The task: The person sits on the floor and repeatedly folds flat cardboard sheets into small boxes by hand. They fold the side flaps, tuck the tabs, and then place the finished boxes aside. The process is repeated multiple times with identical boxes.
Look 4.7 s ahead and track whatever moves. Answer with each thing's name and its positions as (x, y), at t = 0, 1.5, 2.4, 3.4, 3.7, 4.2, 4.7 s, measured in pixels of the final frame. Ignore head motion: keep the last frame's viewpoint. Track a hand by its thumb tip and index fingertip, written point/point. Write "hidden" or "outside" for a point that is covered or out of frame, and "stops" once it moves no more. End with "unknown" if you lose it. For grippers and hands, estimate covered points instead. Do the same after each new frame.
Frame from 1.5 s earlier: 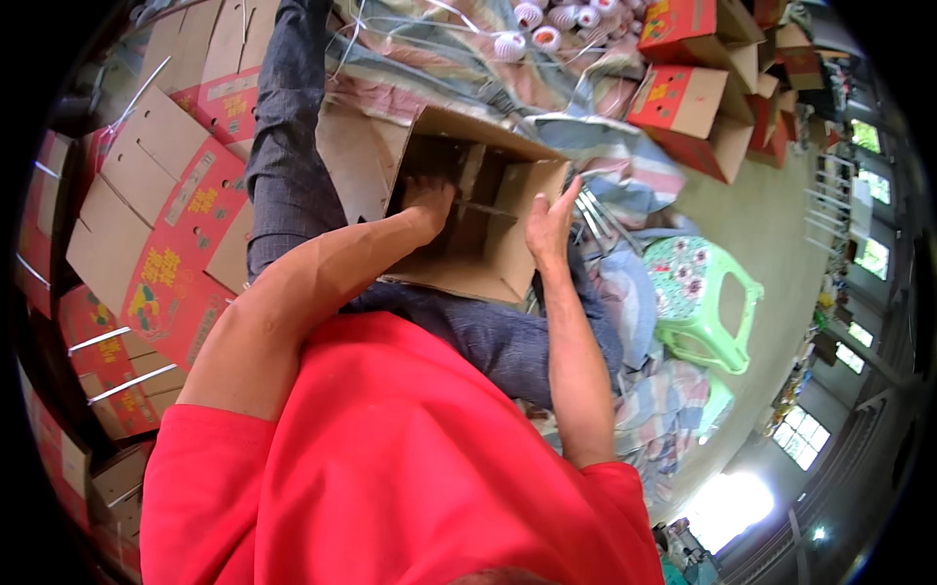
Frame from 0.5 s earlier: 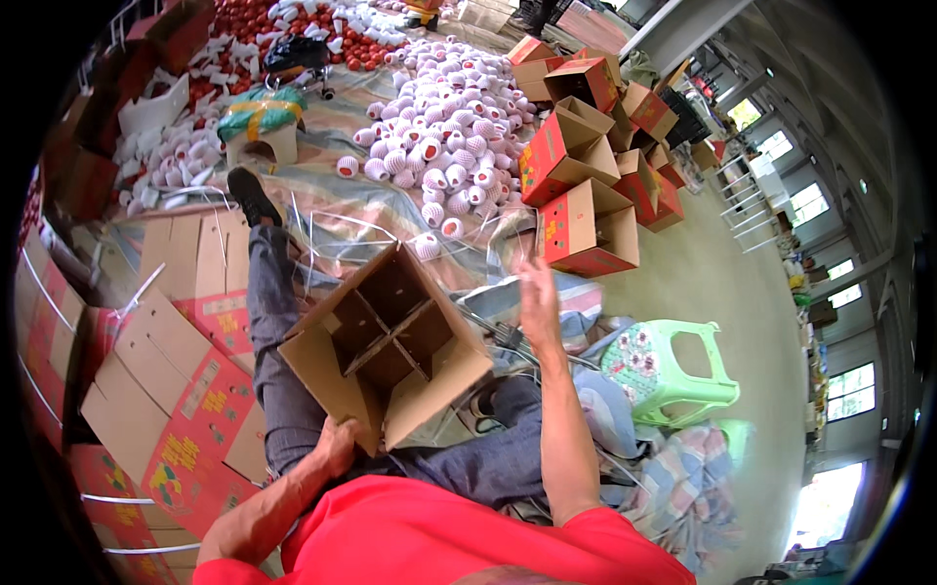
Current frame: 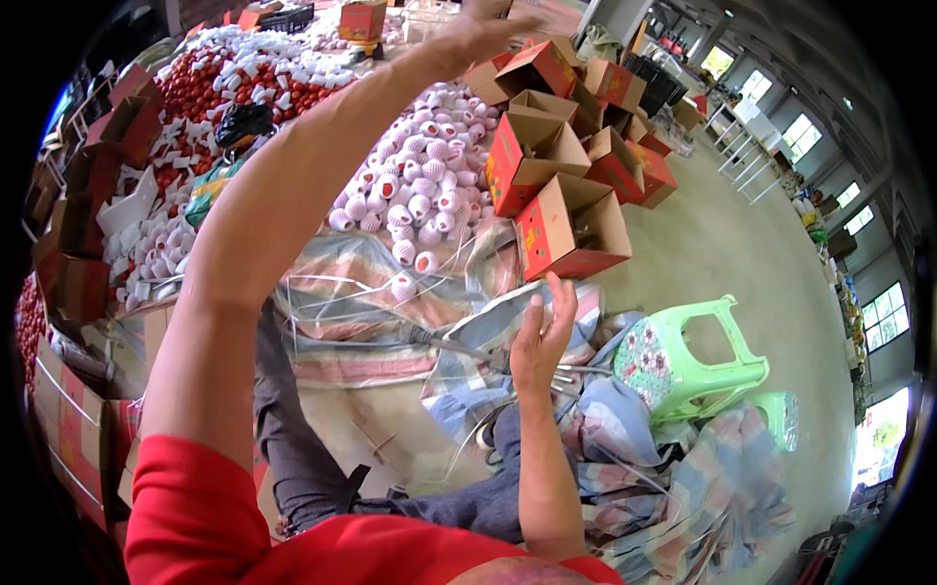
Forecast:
red and brown cardboard box: hidden (200, 482) (118, 466) (484, 370) (422, 408) (388, 416) (344, 429)
left hand: (498, 21)/outside (234, 551)/(221, 573) (145, 494)/(146, 490) (362, 466)/(366, 439) (368, 481)/(384, 449) (325, 494)/(344, 436) (343, 526)/(331, 498)
right hand: (519, 296)/(546, 273) (401, 371)/(399, 354) (388, 371)/(385, 352) (656, 167)/(617, 146) (544, 198)/(509, 202) (494, 196)/(481, 194) (480, 258)/(477, 243)

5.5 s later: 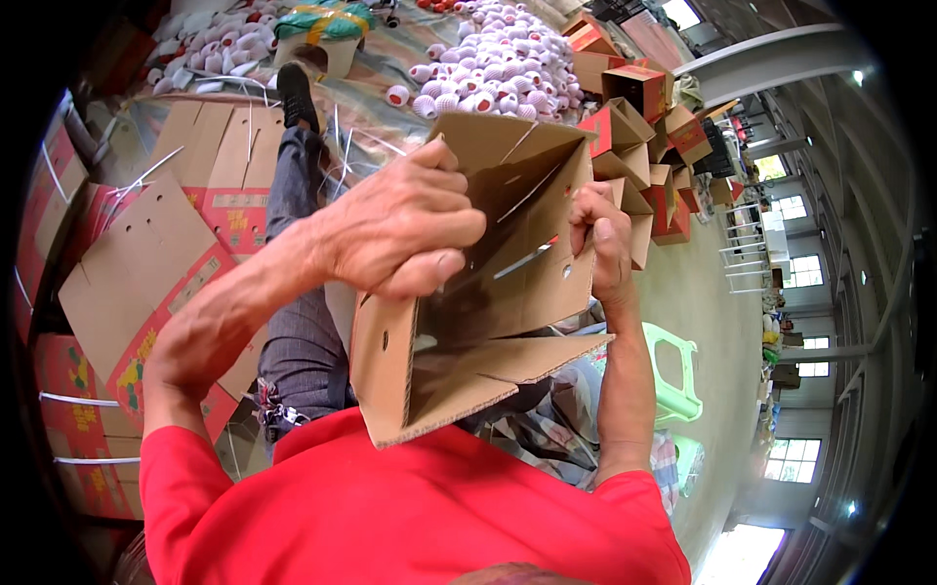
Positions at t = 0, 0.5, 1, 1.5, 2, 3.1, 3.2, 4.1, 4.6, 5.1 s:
red and brown cardboard box: (476, 285) (459, 295) (440, 323) (453, 329) (446, 322) (434, 321) (431, 323) (447, 302) (422, 311) (419, 327)
left hand: (458, 263)/(434, 241) (505, 299)/(494, 280) (451, 305)/(461, 290) (461, 299)/(470, 286) (423, 334)/(427, 292) (399, 330)/(417, 298) (389, 346)/(412, 315) (400, 293)/(416, 245) (353, 291)/(380, 270) (366, 349)/(384, 312)
right hand: (591, 218)/(574, 223) (441, 291)/(440, 287) (456, 335)/(452, 331) (495, 294)/(517, 267) (484, 306)/(505, 264) (443, 319)/(432, 298) (443, 318)/(431, 297) (459, 316)/(475, 279) (470, 359)/(468, 350) (457, 382)/(454, 374)

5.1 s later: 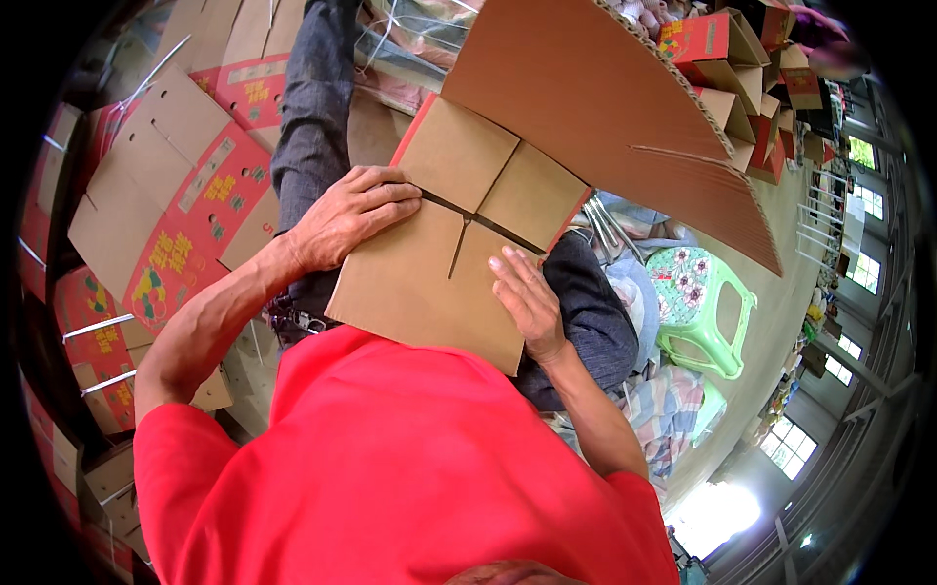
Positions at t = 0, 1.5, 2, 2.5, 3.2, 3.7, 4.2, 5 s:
red and brown cardboard box: (463, 222) (496, 201) (500, 194) (491, 199) (484, 198) (507, 209) (490, 192) (486, 194)
left hand: (391, 247)/(418, 202) (474, 219)/(454, 197) (477, 172)/(473, 138) (471, 163)/(455, 100) (522, 86)/(529, 100) (494, 194)/(508, 164) (515, 129)/(524, 103) (473, 138)/(482, 112)
right hand: (501, 294)/(499, 284) (547, 265)/(547, 246) (532, 252)/(556, 236) (529, 227)/(530, 216) (514, 225)/(526, 213) (519, 239)/(531, 219) (515, 225)/(521, 211) (533, 230)/(574, 203)

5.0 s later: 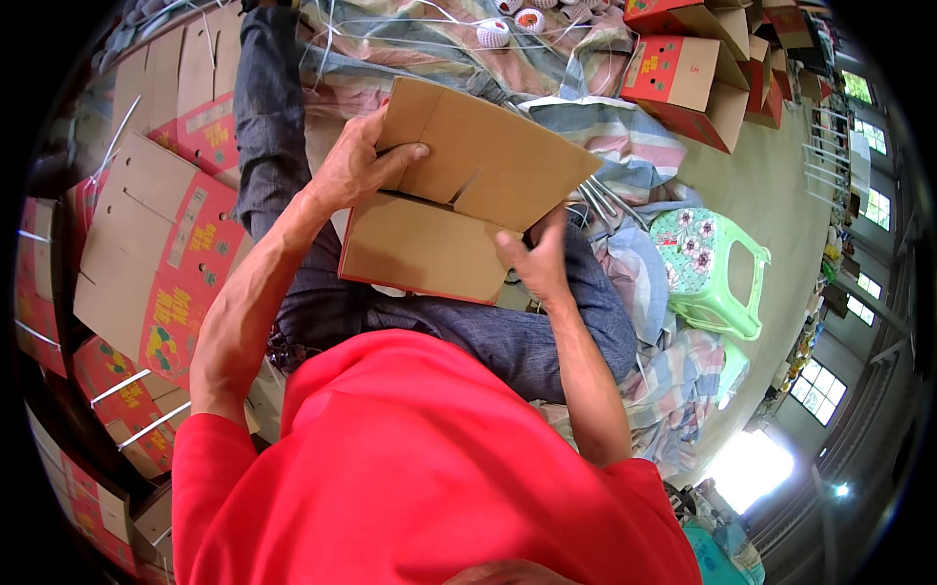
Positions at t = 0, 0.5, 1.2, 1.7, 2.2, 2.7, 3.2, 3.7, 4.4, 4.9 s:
red and brown cardboard box: (451, 202) (433, 207) (440, 211) (439, 215) (441, 228) (444, 238) (442, 219) (471, 197) (417, 159) (415, 159)
left hand: (423, 148)/(428, 116) (425, 162)/(427, 133) (393, 179)/(382, 157) (425, 146)/(442, 74) (425, 169)/(453, 144) (419, 192)/(446, 164) (420, 256)/(456, 178) (400, 156)/(394, 168) (402, 251)/(409, 239) (387, 177)/(394, 142)
right hand: (508, 230)/(554, 189) (553, 196)/(556, 149) (536, 200)/(535, 150) (538, 212)/(540, 163) (536, 220)/(541, 171) (525, 247)/(532, 197) (456, 264)/(495, 194) (516, 255)/(562, 199) (554, 179)/(549, 164) (480, 189)/(490, 161)

